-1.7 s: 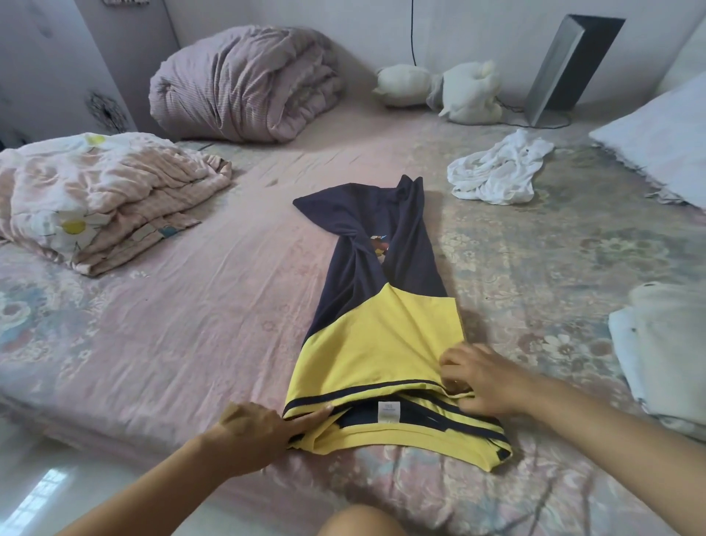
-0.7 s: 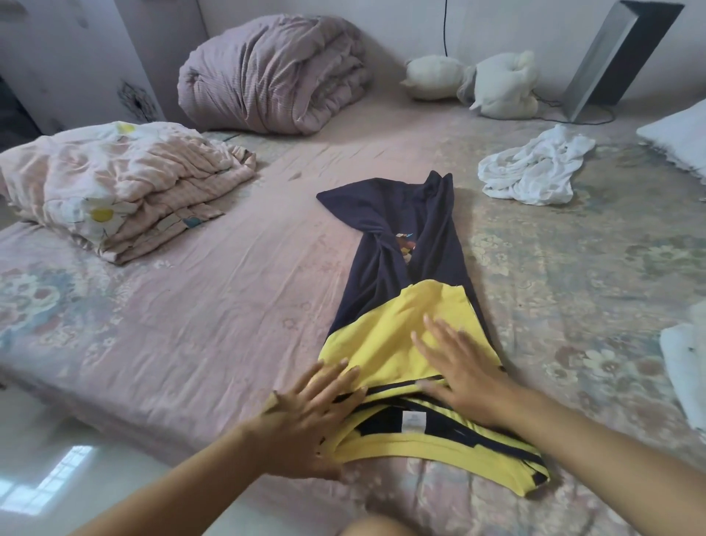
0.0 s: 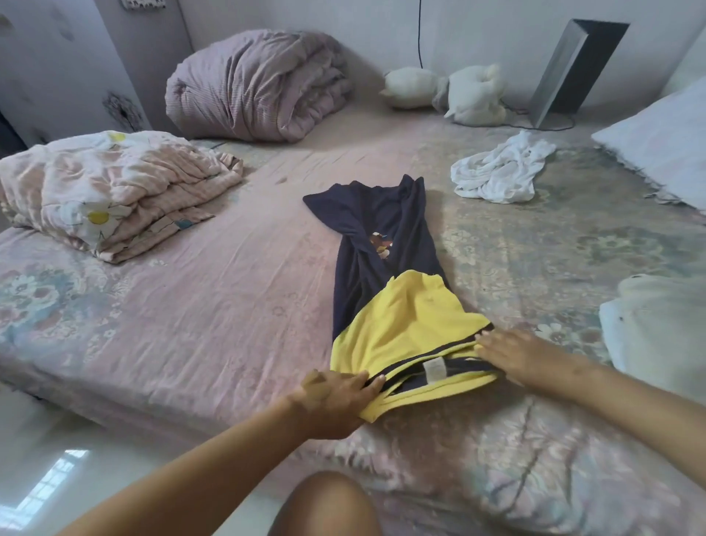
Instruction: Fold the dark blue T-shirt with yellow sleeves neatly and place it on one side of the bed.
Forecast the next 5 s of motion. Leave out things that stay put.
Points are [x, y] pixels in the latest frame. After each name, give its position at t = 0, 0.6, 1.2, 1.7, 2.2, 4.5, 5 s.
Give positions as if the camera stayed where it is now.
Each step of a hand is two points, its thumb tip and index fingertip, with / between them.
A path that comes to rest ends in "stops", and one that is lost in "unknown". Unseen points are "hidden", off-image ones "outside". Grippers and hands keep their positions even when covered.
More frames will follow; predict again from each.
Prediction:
dark blue T-shirt with yellow sleeves: [395, 290] [444, 318] [422, 293] [411, 271] [396, 268] [386, 293] [398, 295]
left hand: [367, 405]/[383, 368] [540, 462]/[493, 421] [344, 251]/[345, 251] [313, 197]/[319, 193] [290, 170]/[291, 165] [326, 212]/[333, 200] [352, 204]/[358, 206]
right hand: [541, 401]/[492, 365] [552, 360]/[542, 362] [390, 310]/[396, 289] [405, 253]/[401, 262] [363, 254]/[363, 258] [367, 295]/[367, 281] [412, 293]/[415, 292]

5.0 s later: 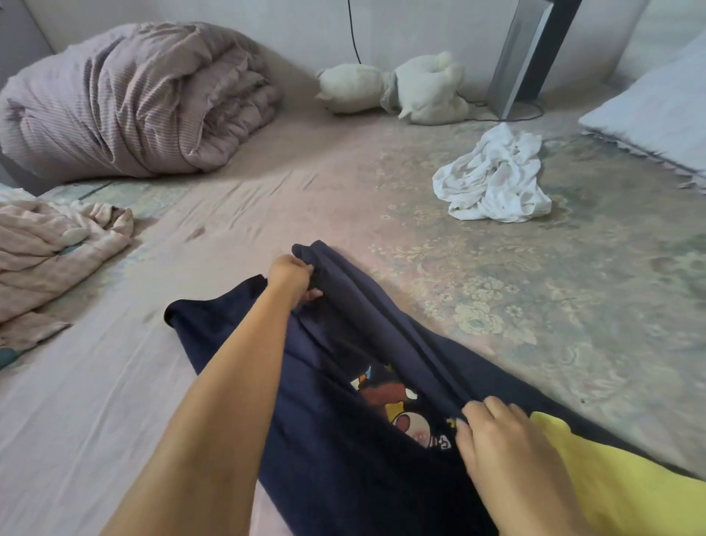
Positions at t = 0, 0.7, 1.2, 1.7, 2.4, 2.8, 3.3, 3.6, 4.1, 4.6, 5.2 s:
dark blue T-shirt with yellow sleeves: [436, 442] [434, 428] [464, 462] outside outside [425, 452] [415, 456] [416, 444] [416, 456] outside outside
left hand: [313, 264]/[323, 267] [252, 277]/[244, 265] [377, 359]/[369, 322] outside outside [389, 532]/[401, 535] outside outside/[396, 515] outside outside outside
right hand: [459, 432]/[473, 442] [431, 431]/[417, 420] [452, 456]/[438, 404] outside outside [515, 381]/[481, 328] [505, 343]/[522, 369] [491, 371]/[487, 324] outside/[544, 458] outside outside

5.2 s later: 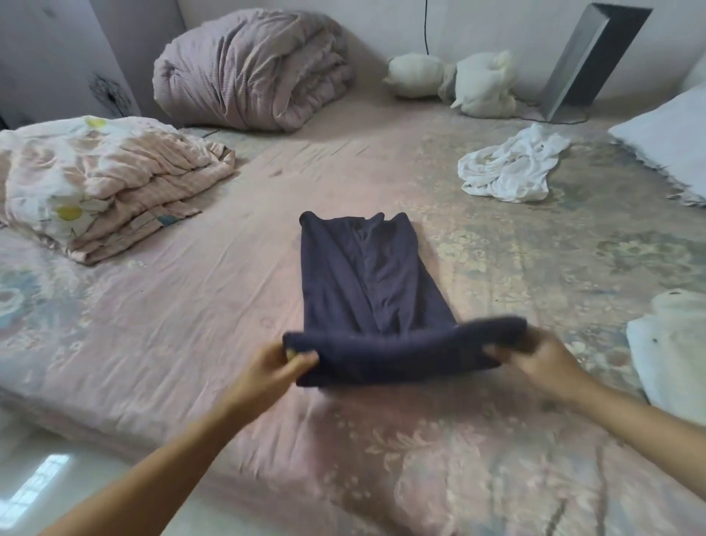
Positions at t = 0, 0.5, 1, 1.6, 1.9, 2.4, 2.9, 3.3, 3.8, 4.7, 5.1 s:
dark blue T-shirt with yellow sleeves: [381, 315] [374, 280] [370, 278] [371, 284] [378, 361] [379, 304] [368, 285] [371, 292] [369, 298] [495, 319] outside
left hand: [321, 351]/[315, 357] [315, 275]/[311, 288] [367, 310]/[359, 271] [331, 368]/[340, 327] [330, 471]/[351, 414] [306, 290]/[303, 288] [299, 277]/[294, 283] [345, 266]/[340, 237] [357, 289]/[347, 259] [474, 312]/[500, 311] outside
right hand: [478, 350]/[478, 327] [432, 271]/[429, 276] [392, 298]/[392, 262] [440, 369]/[423, 323] [449, 466]/[429, 408] [454, 283]/[460, 284] [436, 267]/[436, 282] [385, 269]/[387, 243] [374, 287]/[385, 262] [561, 367]/[529, 342] outside

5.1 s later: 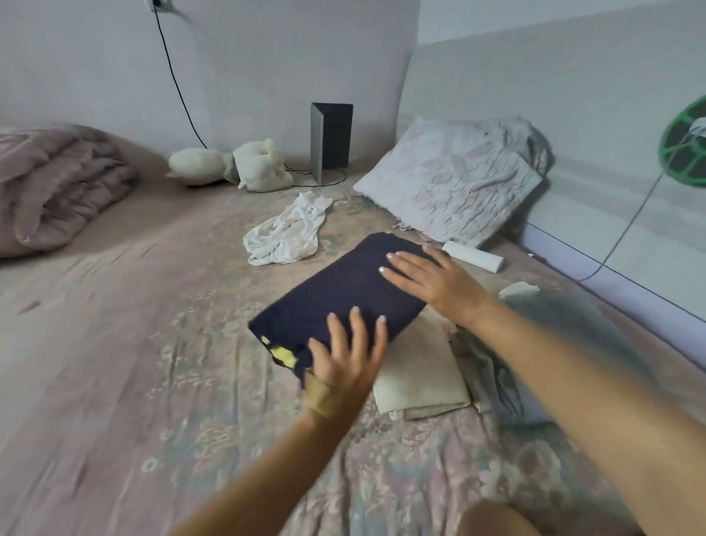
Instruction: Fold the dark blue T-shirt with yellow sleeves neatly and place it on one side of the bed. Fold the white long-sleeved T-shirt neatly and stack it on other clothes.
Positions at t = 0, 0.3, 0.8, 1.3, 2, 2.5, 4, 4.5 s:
dark blue T-shirt with yellow sleeves: [344, 301] [417, 351] [410, 345] stops
white T-shirt: [287, 232] [287, 232] [287, 232] [287, 232] [287, 232] [287, 232] [257, 322] [211, 412]
left hand: [365, 351]/[373, 336] [389, 368]/[373, 350] [384, 372]/[377, 369] [414, 313]/[408, 293] [334, 332]/[335, 335] [242, 296]/[236, 285] [216, 345]/[218, 350] [82, 516]/outside
right hand: [431, 283]/[395, 266] [438, 328]/[443, 299] [434, 303]/[444, 304] [412, 364]/[424, 348] [377, 322]/[381, 311] [301, 295]/[294, 278] [273, 400]/[263, 410] [293, 467]/[290, 470]

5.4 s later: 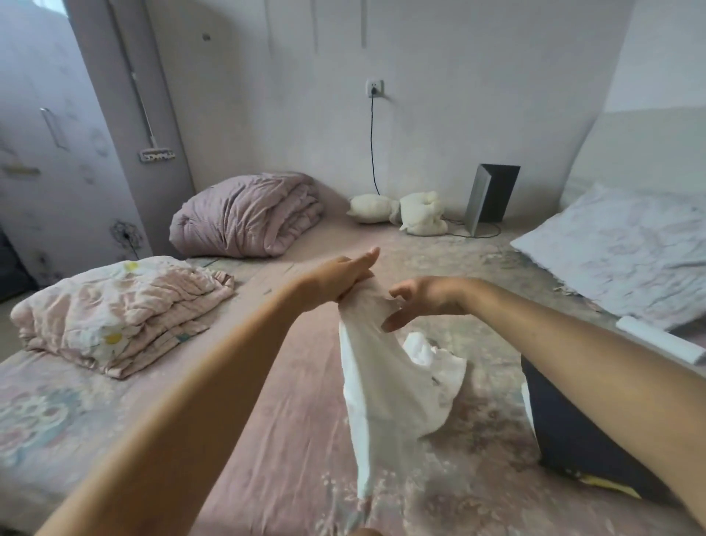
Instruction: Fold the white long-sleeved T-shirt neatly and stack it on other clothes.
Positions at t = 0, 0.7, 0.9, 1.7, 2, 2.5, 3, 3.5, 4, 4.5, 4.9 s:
white T-shirt: [392, 376] [385, 301] [363, 297] [343, 308] [364, 276] [365, 253] [361, 269] [368, 271] [381, 245] [391, 272] [377, 261]
left hand: [381, 254]/[372, 290] [331, 199]/[317, 214] [319, 156]/[322, 163] [259, 186]/[261, 174] [255, 172]/[243, 174] [245, 115]/[239, 112] [249, 128]/[246, 129] [272, 96]/[255, 118] [233, 29]/[228, 52] [271, 136]/[268, 136] [287, 155]/[288, 160]
right hand: [383, 327]/[376, 314] [414, 193]/[422, 192] [406, 232]/[425, 238] [437, 187]/[441, 185] [448, 124]/[446, 127] [465, 107]/[502, 120] [455, 108]/[465, 115] [513, 127]/[534, 130] [506, 68]/[514, 91] [498, 116]/[500, 122] [457, 146]/[457, 149]

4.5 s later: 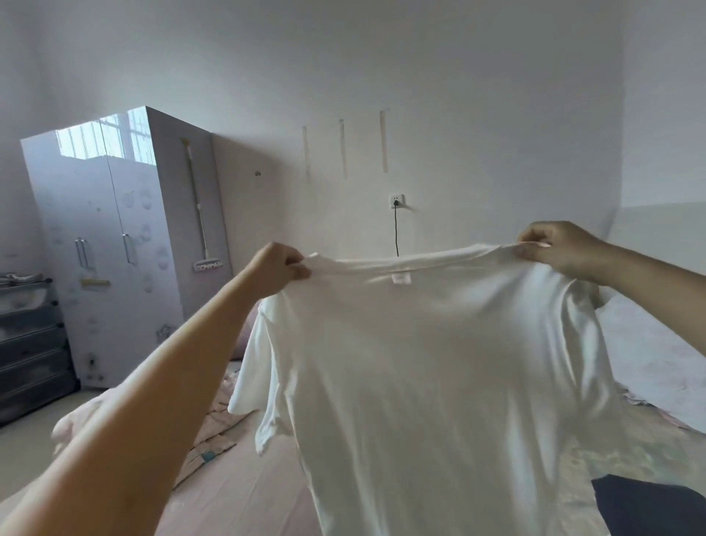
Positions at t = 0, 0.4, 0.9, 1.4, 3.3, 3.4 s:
white T-shirt: [425, 392] [409, 373] [406, 372] [419, 530] outside outside
left hand: [308, 273]/[305, 272] [320, 277]/[321, 280] [333, 357]/[331, 358] outside [328, 490]/[326, 500] unknown
right hand: [511, 248]/[514, 253] [478, 263]/[478, 264] [485, 352]/[489, 354] outside outside unknown

